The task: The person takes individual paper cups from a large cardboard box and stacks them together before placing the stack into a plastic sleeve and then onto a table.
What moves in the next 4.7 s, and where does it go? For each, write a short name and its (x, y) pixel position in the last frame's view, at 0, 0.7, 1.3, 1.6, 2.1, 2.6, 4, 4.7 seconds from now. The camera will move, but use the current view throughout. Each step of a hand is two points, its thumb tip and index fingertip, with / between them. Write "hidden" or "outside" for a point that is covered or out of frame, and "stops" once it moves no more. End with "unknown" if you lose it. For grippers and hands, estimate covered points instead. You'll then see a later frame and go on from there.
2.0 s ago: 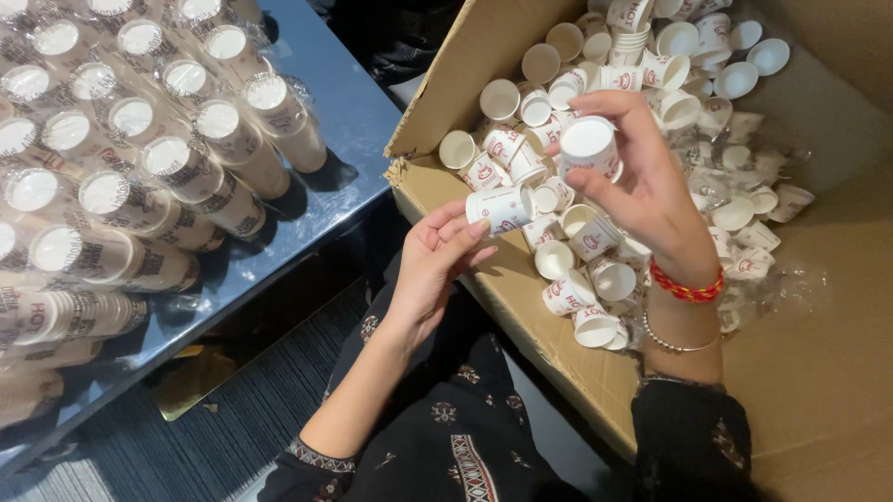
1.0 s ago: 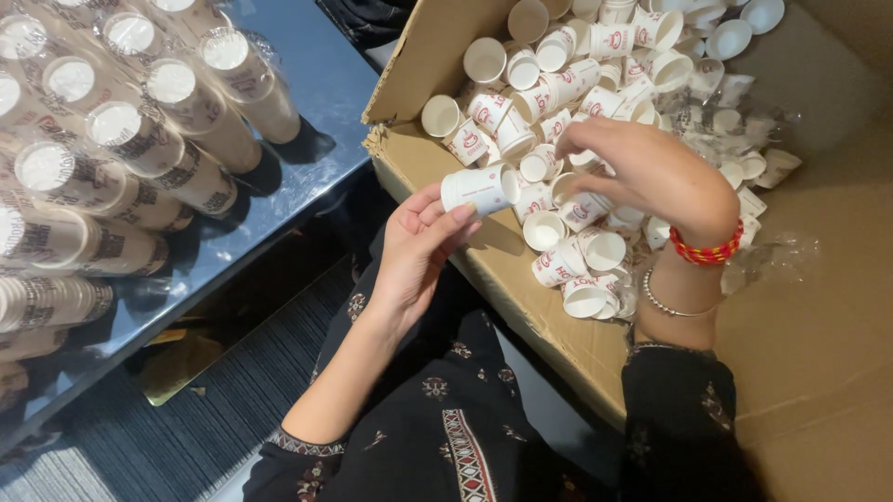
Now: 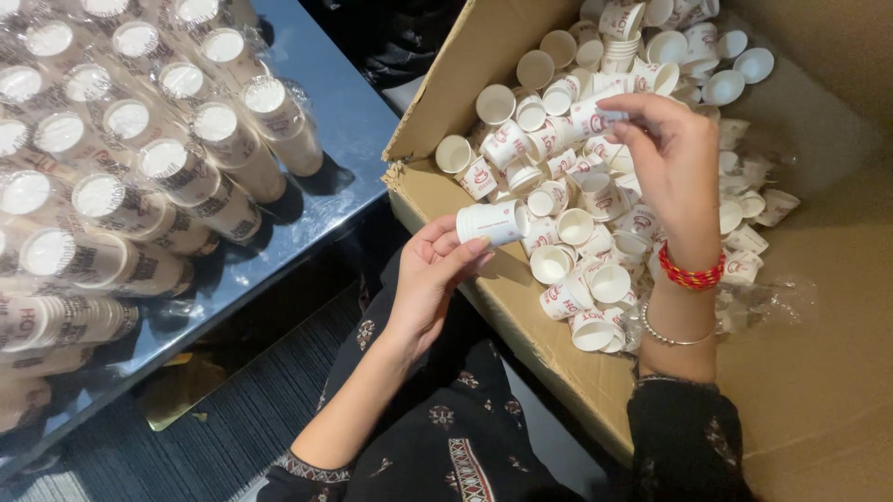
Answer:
stack of nested white paper cups: (491, 223) (492, 225) (474, 222) (476, 222) (488, 215) (487, 223) (486, 234) (478, 240)
white paper cup with red print: (597, 114) (622, 113) (506, 202) (511, 204) hidden hidden hidden hidden
white paper cup with red print: hidden hidden hidden (566, 170) (566, 170) (527, 196) hidden hidden
left hand: (478, 241)/(478, 217) (480, 245)/(480, 220) (465, 236)/(472, 215) (468, 240)/(474, 214) (467, 236)/(472, 215) (468, 240)/(474, 221) (461, 250)/(466, 236) (494, 272)/(475, 214)
right hand: (618, 125)/(609, 104) (614, 132)/(632, 75) (522, 221)/(495, 174) (520, 228)/(488, 191) (564, 178)/(573, 129) (546, 209)/(571, 190) (501, 252)/(482, 188) (526, 197)/(529, 134)

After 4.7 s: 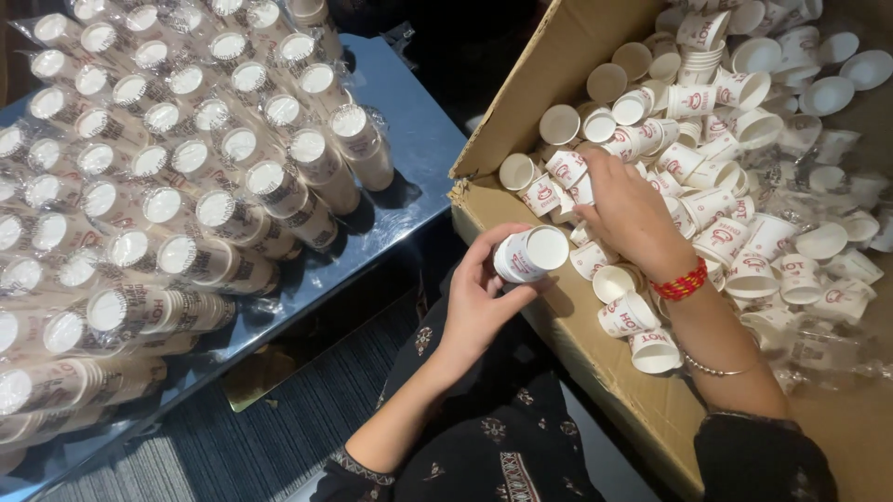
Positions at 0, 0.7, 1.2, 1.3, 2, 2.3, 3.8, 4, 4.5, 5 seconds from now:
stack of nested white paper cups: (527, 255) (544, 251) (516, 242) (520, 242) (553, 277) (554, 272) (551, 271) (557, 275) (553, 273) (563, 269)
white paper cup with red print: (587, 188) (621, 173) hidden hidden hidden hidden hidden hidden hidden hidden
white paper cup with red print: hidden hidden (567, 170) (569, 170) (608, 255) (617, 215) hidden hidden hidden hidden
white paper cup with red print: hidden hidden hidden hidden hidden hidden (675, 155) (672, 143) (601, 242) hidden
left hand: (543, 288)/(525, 231) (561, 284)/(540, 230) (542, 272)/(524, 221) (540, 273)/(524, 225) (570, 305)/(547, 253) (567, 305)/(545, 252) (570, 300)/(564, 251) stops
right hand: (577, 214)/(581, 152) (625, 194)/(620, 138) (575, 197)/(561, 158) (572, 202)/(567, 162) (633, 259)/(596, 229) (601, 261)/(587, 207) (672, 176)/(678, 144) (664, 157)/(680, 117) (633, 250)/(621, 202) (630, 208)/(636, 171)

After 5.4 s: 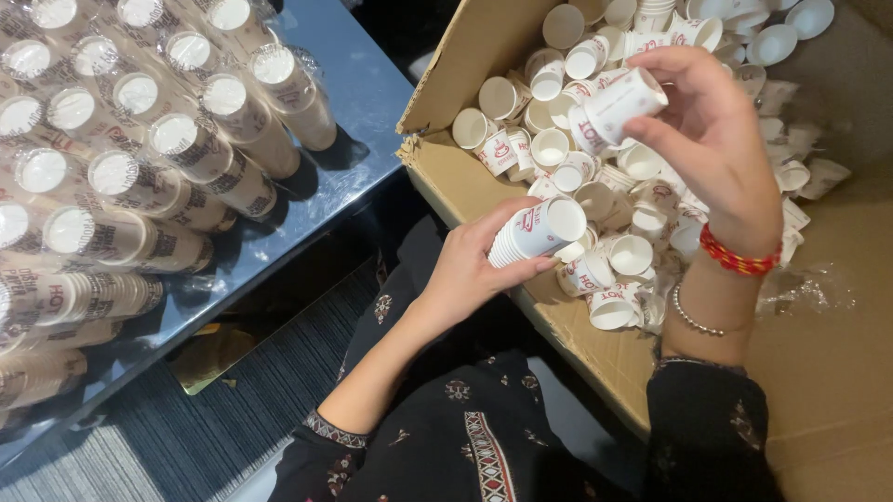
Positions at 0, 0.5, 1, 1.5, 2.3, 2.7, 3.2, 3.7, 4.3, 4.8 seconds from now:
white paper cup with red print: (618, 109) (554, 218) hidden hidden hidden hidden hidden hidden hidden hidden
white paper cup with red print: hidden hidden (602, 132) (596, 173) hidden hidden hidden hidden hidden hidden
white paper cup with red print: hidden hidden hidden hidden hidden hidden hidden (554, 177) (569, 219) hidden
right hand: (616, 137)/(622, 84) (571, 253)/(545, 189) (603, 143)/(614, 110) (625, 174)/(646, 143) (572, 182)/(565, 154) (638, 134)/(603, 122) (585, 160)/(546, 164) (579, 185)/(569, 162) (601, 234)/(573, 180) (604, 178)/(609, 169)

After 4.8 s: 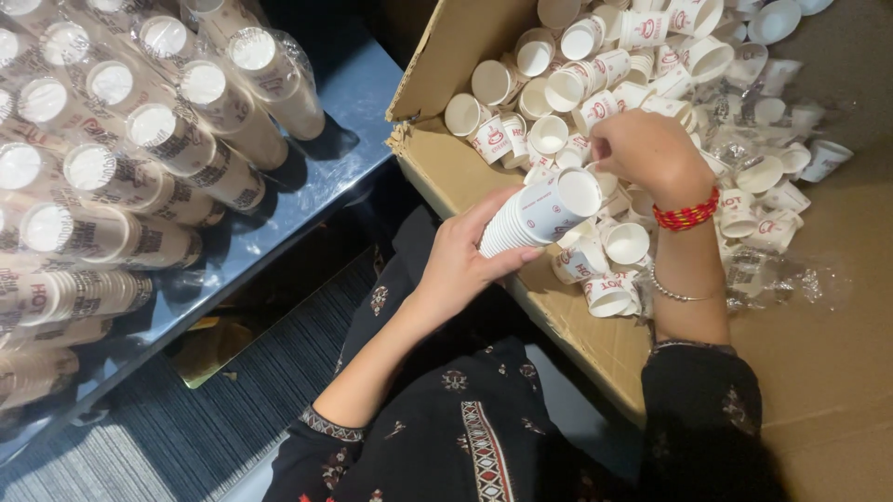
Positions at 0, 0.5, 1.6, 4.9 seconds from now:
stack of nested white paper cups: (539, 215) (542, 214) (545, 213) (291, 128)
left hand: (537, 254)/(528, 193) (543, 256)/(532, 194) (539, 254)/(529, 197) (628, 303)/(644, 278)
right hand: (600, 164)/(605, 154) (605, 168)/(629, 137) (596, 142)/(585, 98) unknown

